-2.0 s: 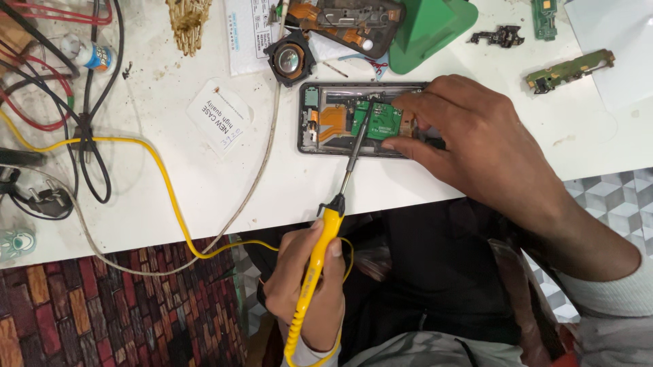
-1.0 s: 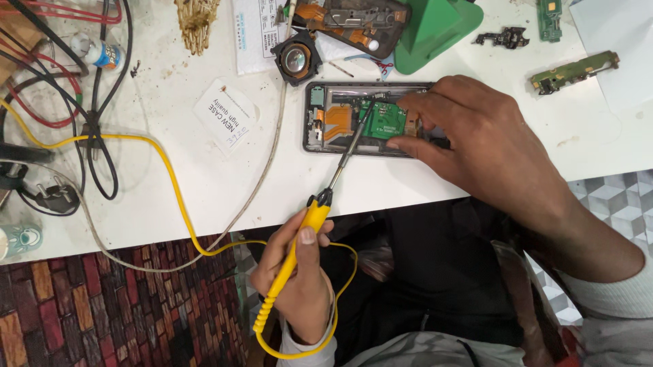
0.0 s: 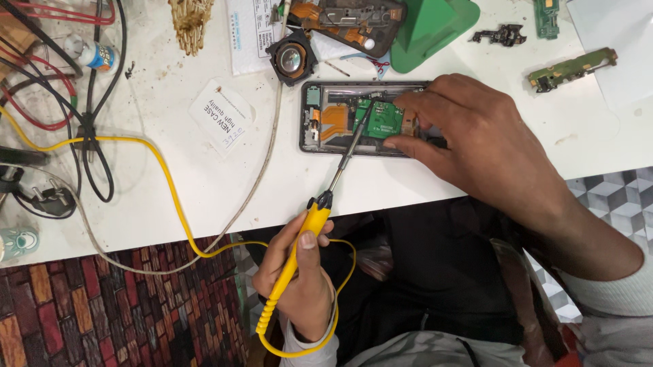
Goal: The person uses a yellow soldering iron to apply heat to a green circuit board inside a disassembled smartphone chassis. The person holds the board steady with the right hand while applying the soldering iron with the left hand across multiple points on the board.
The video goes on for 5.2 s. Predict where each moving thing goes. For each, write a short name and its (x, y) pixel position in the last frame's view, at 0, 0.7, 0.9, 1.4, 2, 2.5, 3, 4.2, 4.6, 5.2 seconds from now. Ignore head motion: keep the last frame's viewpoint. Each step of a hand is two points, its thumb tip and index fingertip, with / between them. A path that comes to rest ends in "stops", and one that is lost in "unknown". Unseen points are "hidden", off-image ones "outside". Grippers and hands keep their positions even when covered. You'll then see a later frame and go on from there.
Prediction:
yellow soldering iron: (317, 215) (334, 221) (340, 223) (329, 217) (319, 213) (318, 218) (328, 217) (326, 216) (315, 211) (318, 219)
left hand: (308, 231)/(303, 213) (334, 239)/(317, 219) (341, 240)/(325, 222) (322, 232)/(315, 214) (302, 225)/(310, 214) (298, 233)/(309, 216) (316, 233)/(311, 215) (321, 232)/(312, 212) (296, 223)/(308, 210) (301, 234)/(307, 215)

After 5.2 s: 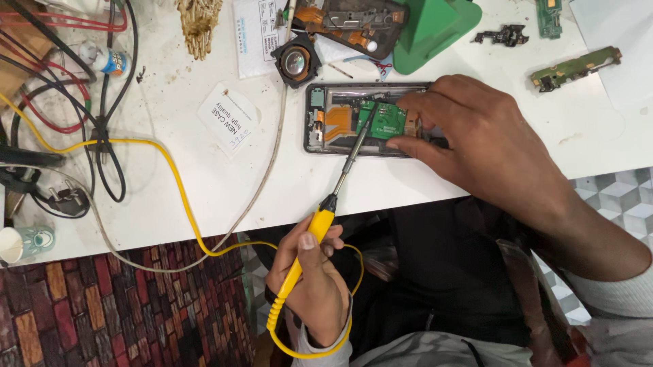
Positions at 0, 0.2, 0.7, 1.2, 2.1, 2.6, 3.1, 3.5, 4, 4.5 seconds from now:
yellow soldering iron: (322, 219) (323, 219) (322, 215) (329, 219) (347, 223) (357, 224) (361, 223) (353, 223) (338, 224) (347, 220)
left hand: (305, 234)/(312, 216) (305, 234)/(312, 215) (301, 228)/(312, 210) (316, 234)/(315, 217) (351, 240)/(332, 224) (365, 239)/(350, 224) (365, 239)/(358, 224) (356, 244)/(336, 223) (338, 241)/(322, 222) (344, 236)/(329, 217)

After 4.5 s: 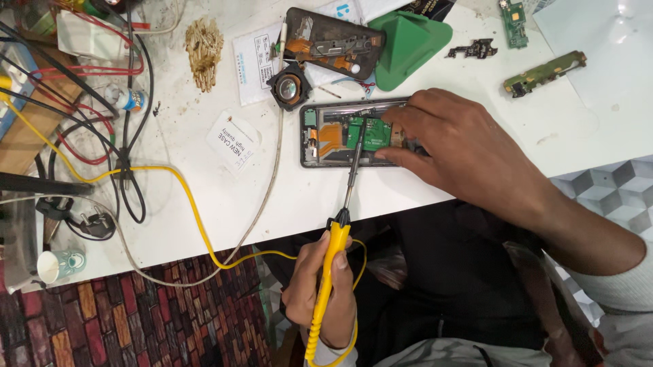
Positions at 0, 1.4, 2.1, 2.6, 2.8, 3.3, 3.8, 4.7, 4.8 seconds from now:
yellow soldering iron: (340, 231) (348, 233) (325, 230) (330, 234) (334, 229) (340, 229) (340, 225) (358, 206) (354, 214)
green circuit board with white lettering: (369, 134) (369, 134) (367, 133) (369, 133) (369, 132) (371, 132) (373, 130) (391, 122) (384, 129)
left hand: (338, 246)/(323, 230) (353, 250)/(332, 233) (315, 247)/(317, 230) (321, 251)/(316, 234) (327, 246)/(321, 228) (338, 247)/(327, 227) (341, 249)/(329, 229) (353, 217)/(342, 204) (355, 227)/(344, 212)
right hand: (383, 160)/(389, 118) (384, 159)/(390, 117) (384, 156)/(388, 116) (386, 156)/(390, 117) (386, 158)/(390, 116) (387, 156)/(391, 116) (385, 158)/(389, 118) (400, 153)/(410, 109) (397, 155)/(405, 111)

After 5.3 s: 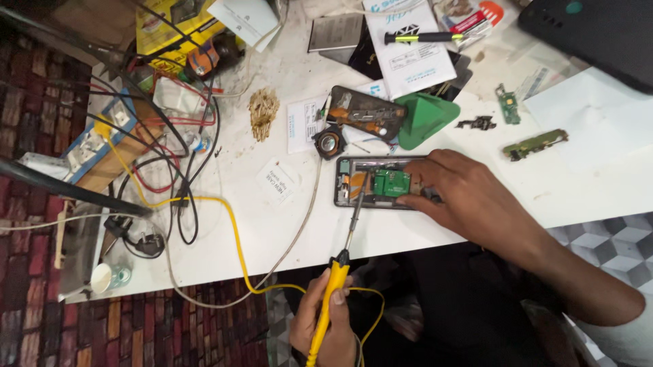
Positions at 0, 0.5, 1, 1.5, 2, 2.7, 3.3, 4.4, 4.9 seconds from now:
yellow soldering iron: (339, 271) (252, 209) (251, 184) (250, 183) (283, 220) (366, 260) (369, 259) (356, 244) (354, 250)
left hand: (336, 287)/(326, 270) (259, 223)/(240, 210) (257, 189)/(245, 178) (255, 188)/(244, 177) (282, 236)/(272, 220) (370, 279)/(354, 260) (372, 276)/(356, 257) (354, 262)/(342, 236) (351, 266)/(342, 246)

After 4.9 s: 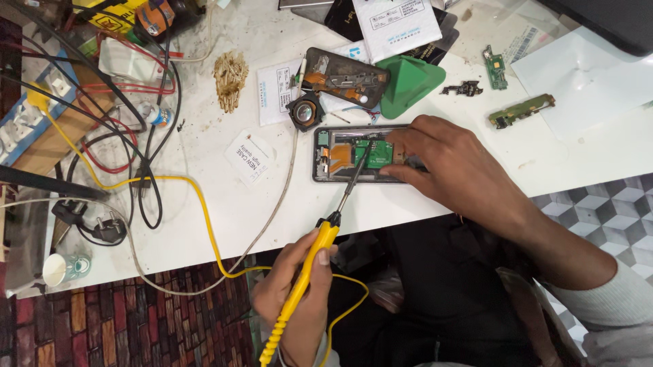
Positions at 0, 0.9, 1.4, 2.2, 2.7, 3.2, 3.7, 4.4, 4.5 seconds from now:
yellow soldering iron: (326, 234) (328, 235) (329, 235) (337, 233) (339, 236) stops
left hand: (324, 251)/(313, 230) (326, 252)/(315, 231) (326, 251)/(315, 233) (338, 253)/(322, 232) stops

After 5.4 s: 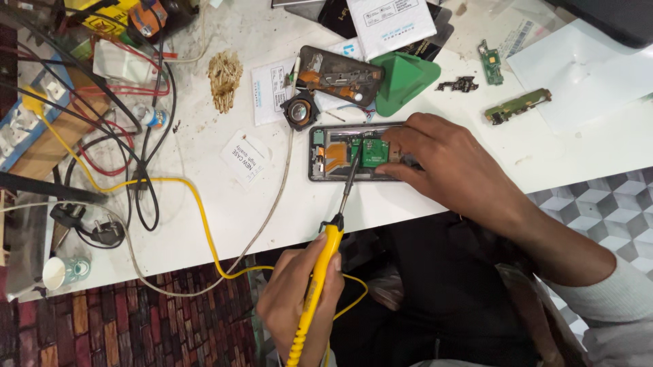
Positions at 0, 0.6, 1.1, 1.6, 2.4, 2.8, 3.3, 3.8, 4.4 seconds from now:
yellow soldering iron: (333, 236) (335, 235) (327, 245) (336, 235) (314, 259) (314, 278) (333, 280) (353, 280) (358, 273)
green circuit board with white lettering: (370, 153) (370, 153) (371, 152) (370, 153) (361, 156) (360, 164) stops
left hand: (334, 256)/(319, 233) (336, 254)/(320, 233) (329, 260)/(312, 239) (334, 254)/(320, 232) (317, 272)/(301, 254) (316, 293)/(301, 276) (337, 298)/(319, 280) (360, 298)/(342, 285) (367, 288)/(348, 273)
right hand: (382, 173)/(388, 136) (383, 173)/(389, 136) (383, 173)/(389, 136) (382, 174)/(388, 137) (378, 174)/(379, 139) (377, 182)/(379, 148) stops

